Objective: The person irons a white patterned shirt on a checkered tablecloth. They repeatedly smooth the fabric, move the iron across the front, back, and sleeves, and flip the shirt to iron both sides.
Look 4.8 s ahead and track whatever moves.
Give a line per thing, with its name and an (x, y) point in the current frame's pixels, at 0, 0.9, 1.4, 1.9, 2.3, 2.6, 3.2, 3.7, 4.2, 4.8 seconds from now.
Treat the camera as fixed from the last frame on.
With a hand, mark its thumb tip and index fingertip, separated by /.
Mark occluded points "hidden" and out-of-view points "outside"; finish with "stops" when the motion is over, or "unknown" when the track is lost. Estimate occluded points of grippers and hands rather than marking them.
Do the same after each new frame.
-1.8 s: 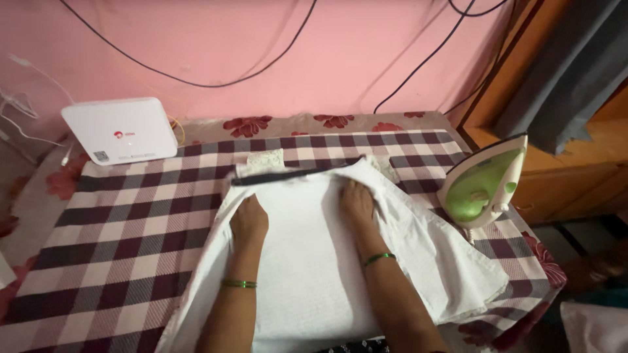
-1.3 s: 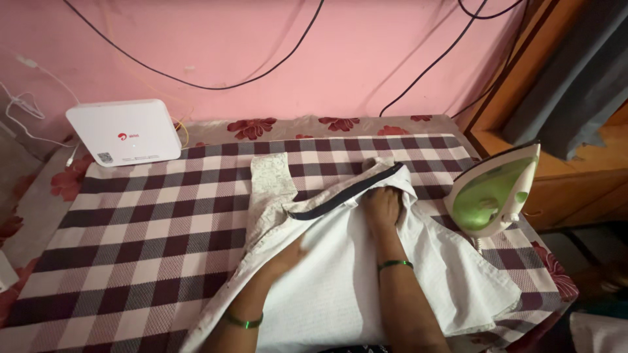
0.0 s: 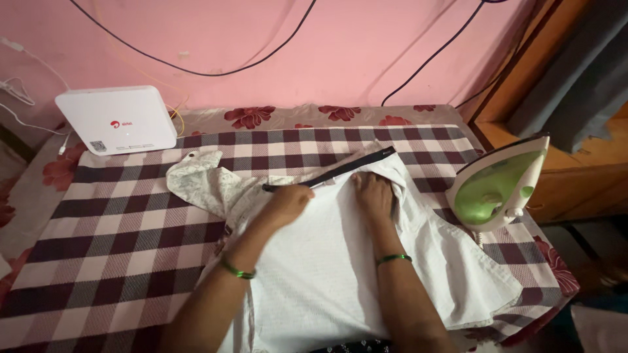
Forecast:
white patterned shirt: (319, 250) (323, 252) (328, 255) (325, 268) (330, 274) (325, 267) (327, 265) (327, 264) (320, 266) (315, 263)
green and white iron: (498, 188) (498, 188) (498, 188) (498, 188) (498, 188) (498, 188) (507, 174) (478, 215) (375, 243) (307, 218)
left hand: (300, 195)/(304, 196) (277, 191)/(272, 183) (305, 233)/(289, 207) (277, 285)/(250, 253) (250, 310)/(238, 304) (254, 319)/(238, 310) (246, 320)/(236, 325) (248, 309)/(238, 296) (234, 237)/(227, 234) (211, 208)/(205, 208)
right hand: (355, 178)/(371, 180) (357, 181)/(369, 171) (326, 231)/(338, 203) (344, 269)/(363, 235) (377, 284)/(398, 254) (451, 248)/(484, 238) (513, 183)/(530, 185) (493, 235)/(526, 218) (366, 233)/(389, 222) (302, 212)/(320, 191)

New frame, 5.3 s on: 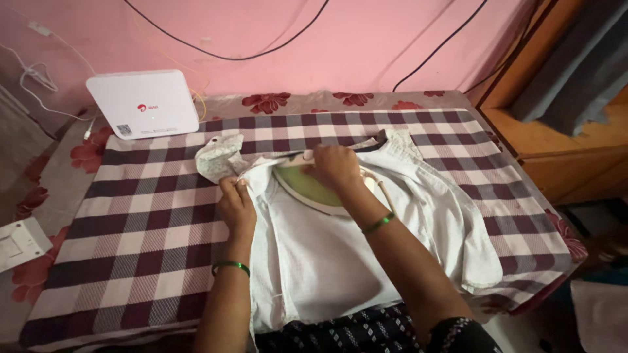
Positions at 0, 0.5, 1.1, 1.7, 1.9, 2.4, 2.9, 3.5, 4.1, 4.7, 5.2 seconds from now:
white patterned shirt: (336, 227) (333, 236) (331, 236) (336, 235) (339, 235) (346, 233) (342, 230) (346, 226) (339, 234) (312, 230) (318, 228)
green and white iron: (316, 183) (312, 218) (307, 190) (385, 180) (394, 183) (374, 240) (374, 235) (391, 185) (361, 211) (488, 238) (457, 240)
left hand: (242, 180)/(236, 180) (241, 179)/(235, 180) (249, 184)/(241, 185) (271, 193)/(263, 191) (272, 192)/(266, 191) (267, 190)/(260, 187) (277, 201)/(256, 180) (269, 200)/(261, 178) (253, 197)/(251, 180) (197, 197)/(180, 184) (259, 203)/(246, 193)
right hand: (303, 169)/(321, 157) (299, 208)/(318, 191) (296, 175)/(316, 163) (371, 162)/(396, 153) (380, 166)/(405, 159) (361, 233)/(376, 215) (360, 229)/(382, 214) (380, 173)/(401, 160) (351, 202)/(366, 185) (481, 231)/(507, 222) (444, 226)/(469, 220)

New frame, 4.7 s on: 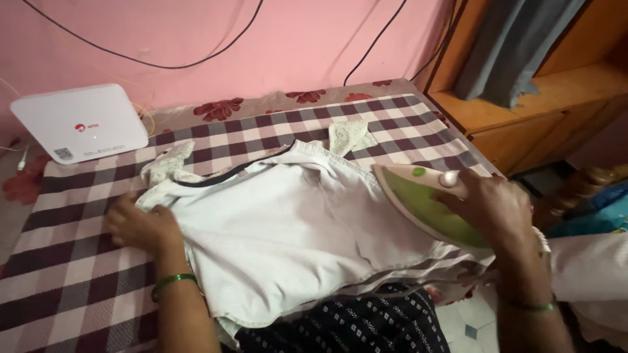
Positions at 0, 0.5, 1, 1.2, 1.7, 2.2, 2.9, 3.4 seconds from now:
green and white iron: (437, 204) (414, 213) (395, 240) (398, 245) (423, 176) (434, 167) (411, 189) (401, 240)
left hand: (158, 210)/(137, 200) (225, 208)/(211, 200) (194, 195)/(185, 198) (192, 194)/(184, 197) (194, 190)/(190, 190) (225, 198)/(210, 191) (198, 191)/(186, 195) (177, 186)/(172, 190)
right hand: (432, 199)/(455, 188) (402, 202)/(425, 193) (387, 227)/(403, 215) (389, 235)/(408, 220) (415, 158)/(434, 145) (441, 161)/(454, 144) (401, 179)/(418, 163) (403, 237)/(406, 215)

